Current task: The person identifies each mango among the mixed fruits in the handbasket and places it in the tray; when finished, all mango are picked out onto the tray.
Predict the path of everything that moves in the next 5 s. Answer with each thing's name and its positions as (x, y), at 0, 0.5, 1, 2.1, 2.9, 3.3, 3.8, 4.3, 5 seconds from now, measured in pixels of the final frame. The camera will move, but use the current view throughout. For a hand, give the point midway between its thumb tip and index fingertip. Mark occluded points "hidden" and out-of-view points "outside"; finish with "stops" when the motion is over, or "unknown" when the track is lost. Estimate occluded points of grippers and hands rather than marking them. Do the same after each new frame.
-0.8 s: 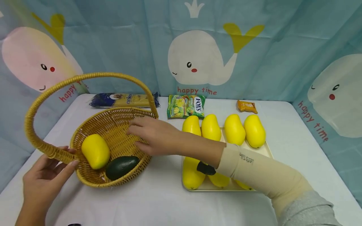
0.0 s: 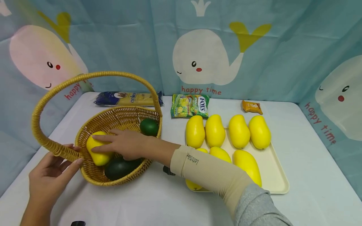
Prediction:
yellow mango: (100, 149) (110, 143) (112, 143) (115, 143) (126, 139) (147, 137) (173, 139) (196, 143) (242, 150)
right hand: (99, 152) (104, 145) (106, 141) (110, 144) (123, 137) (146, 134) (173, 134) (197, 137) (244, 143)

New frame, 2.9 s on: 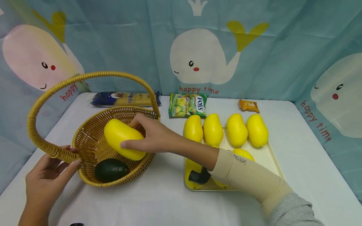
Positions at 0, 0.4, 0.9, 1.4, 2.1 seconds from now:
yellow mango: (124, 139) (146, 138) (172, 139) (195, 142) (241, 148)
right hand: (121, 137) (144, 134) (172, 134) (196, 137) (242, 142)

